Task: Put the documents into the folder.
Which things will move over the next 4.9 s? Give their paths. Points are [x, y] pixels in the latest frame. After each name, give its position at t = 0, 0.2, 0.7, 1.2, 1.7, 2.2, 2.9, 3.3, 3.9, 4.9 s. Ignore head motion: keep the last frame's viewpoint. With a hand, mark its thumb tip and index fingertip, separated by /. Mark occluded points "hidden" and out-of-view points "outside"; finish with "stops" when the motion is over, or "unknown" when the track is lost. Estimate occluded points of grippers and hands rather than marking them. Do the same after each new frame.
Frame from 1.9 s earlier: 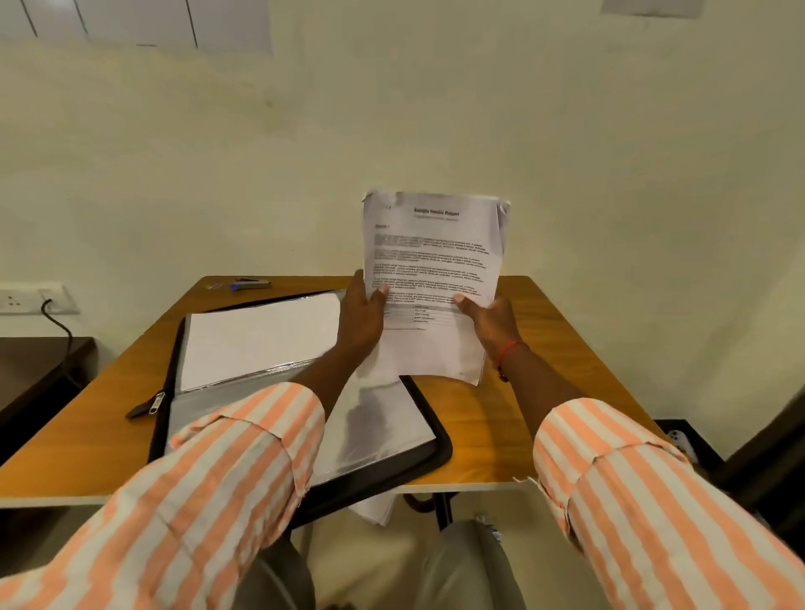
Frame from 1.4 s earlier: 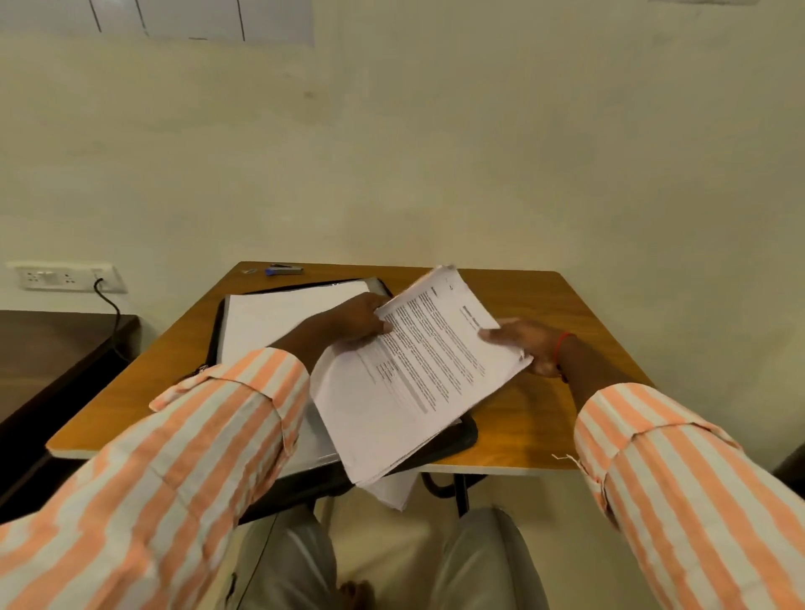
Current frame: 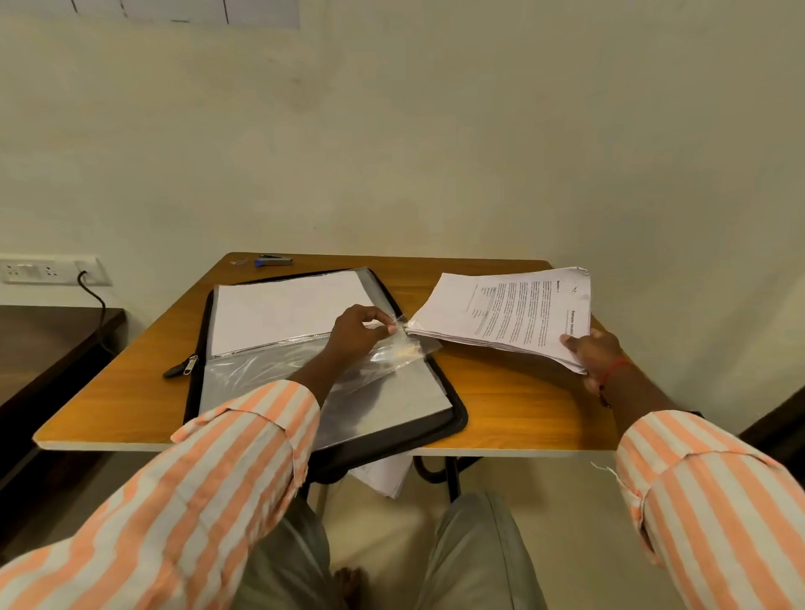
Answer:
stack of printed white documents: [506, 312] [508, 315] [515, 334] [516, 331] [497, 350] [494, 348] [493, 344] [489, 341] [486, 335] [458, 352]
left hand: [397, 326]/[395, 326] [401, 327]/[398, 328] [405, 335]/[402, 334] [405, 336]/[405, 336] [397, 341]/[403, 338] [395, 339]/[413, 335] [381, 324]/[407, 335] [381, 319]/[396, 317] [381, 303]/[394, 306] [418, 336]/[400, 315]
right hand: [564, 341]/[567, 330] [571, 343]/[574, 331] [575, 358]/[578, 346] [579, 354]/[583, 342] [561, 367]/[557, 356] [557, 361]/[550, 351] [550, 363]/[539, 349] [546, 362]/[532, 348] [546, 359]/[531, 348] [509, 338]/[507, 331]

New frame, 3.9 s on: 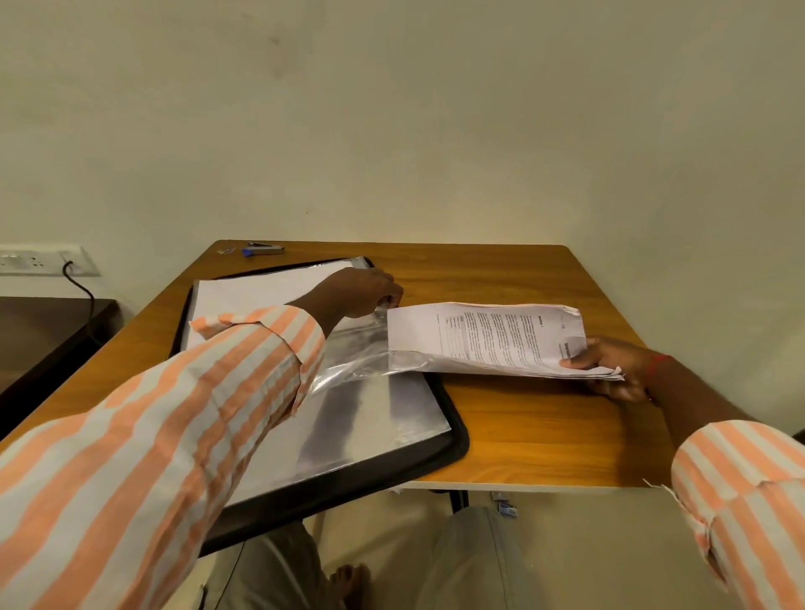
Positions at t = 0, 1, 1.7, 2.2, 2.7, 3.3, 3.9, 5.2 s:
stack of printed white documents: [493, 338] [460, 364] [371, 395] [308, 411] [282, 418] [262, 423] [263, 423] [324, 405]
black zippered document folder: [296, 358] [296, 358] [296, 358] [296, 358] [296, 358] [296, 358] [296, 358] [327, 354]
left hand: [374, 301]/[390, 304] [415, 341]/[396, 314] [401, 365]/[375, 332] [395, 365]/[372, 332] [390, 369]/[370, 337] [390, 368]/[375, 339] [384, 373]/[375, 342] [392, 350]/[380, 332]
right hand: [562, 368]/[545, 354] [519, 343]/[517, 334] [475, 351]/[466, 355] [427, 350]/[421, 359] [409, 355]/[402, 361] [391, 339]/[399, 346] [401, 359]/[410, 365] [414, 342]/[443, 330]

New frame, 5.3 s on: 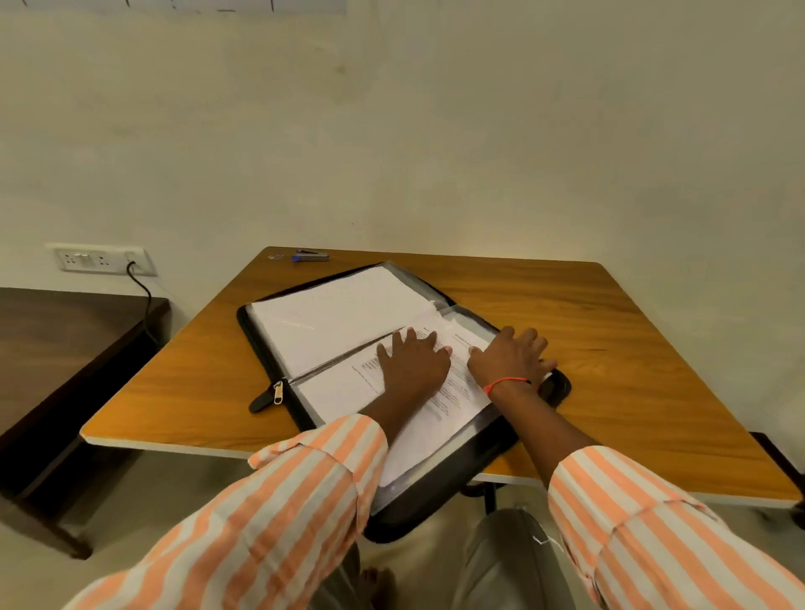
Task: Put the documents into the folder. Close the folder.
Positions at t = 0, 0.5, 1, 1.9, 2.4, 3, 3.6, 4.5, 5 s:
stack of printed white documents: [406, 394] [431, 386] [462, 344] [464, 357] [464, 357] [464, 357] [464, 357] hidden hidden
black zippered document folder: [384, 355] [392, 358] [393, 351] [396, 351] [403, 351] [435, 343] [486, 342] [439, 322] [443, 325]
left hand: [446, 347]/[433, 335] [399, 344]/[396, 323] [409, 347]/[386, 330] [283, 334]/[248, 353] [256, 340]/[247, 359] [346, 281]/[363, 267] [429, 377]/[427, 354] [366, 396]/[371, 380] [362, 393]/[369, 384]
right hand: [473, 349]/[506, 341] [487, 355]/[524, 347] [435, 338]/[451, 330] [455, 354]/[463, 345] [353, 376]/[368, 355] [361, 290]/[369, 265] [583, 337]/[568, 366] [498, 342]/[509, 340] [369, 391]/[378, 391]

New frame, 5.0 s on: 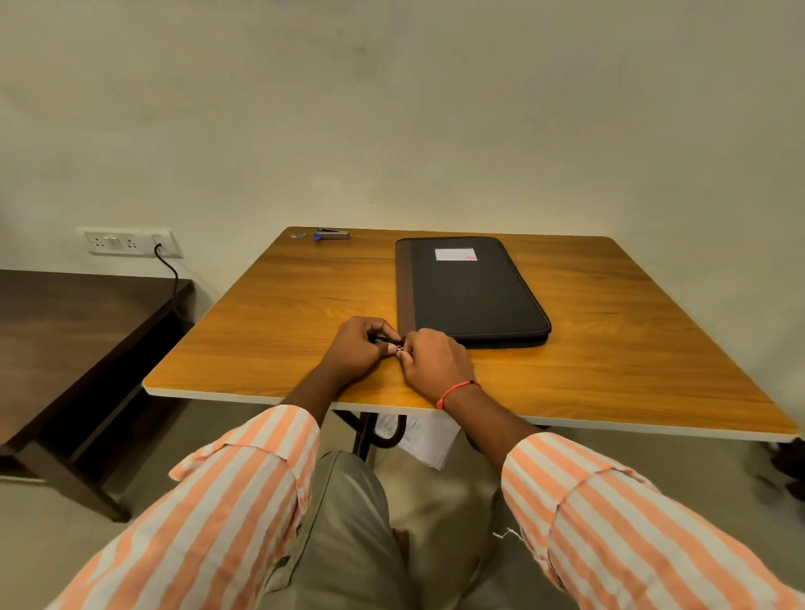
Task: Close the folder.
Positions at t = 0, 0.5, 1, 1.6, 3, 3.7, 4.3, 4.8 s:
black zippered document folder: [465, 288] [463, 288] [445, 290] [440, 293] [416, 292] [410, 292] stops
left hand: [393, 350]/[399, 342] [384, 344]/[391, 339] [457, 348]/[458, 322] [415, 342]/[433, 330] [409, 325]/[422, 304] [478, 337]/[481, 316] [483, 344]/[488, 325] [484, 343]/[489, 322]
right hand: [400, 348]/[407, 349] [467, 341]/[473, 346] [466, 344]/[466, 351] [507, 337]/[508, 343] [530, 326]/[526, 333] [509, 327]/[507, 333] [521, 291]/[521, 290] [516, 276]/[516, 277]

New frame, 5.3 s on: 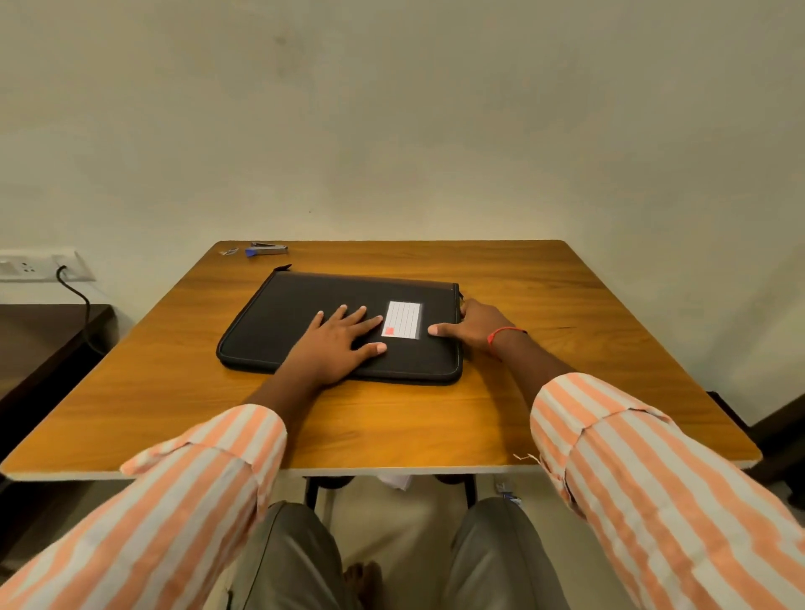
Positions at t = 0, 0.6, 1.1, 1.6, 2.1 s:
black zippered document folder: [348, 323] [377, 331] [352, 333] [271, 329] [232, 322]
left hand: [383, 343]/[377, 313] [363, 323]/[358, 302] [343, 333]/[324, 315] [230, 327]/[203, 314] [190, 323]/[164, 310]
right hand: [429, 327]/[456, 310] [427, 318]/[456, 299] [373, 324]/[407, 309] [286, 328]/[307, 305] [244, 320]/[265, 297]

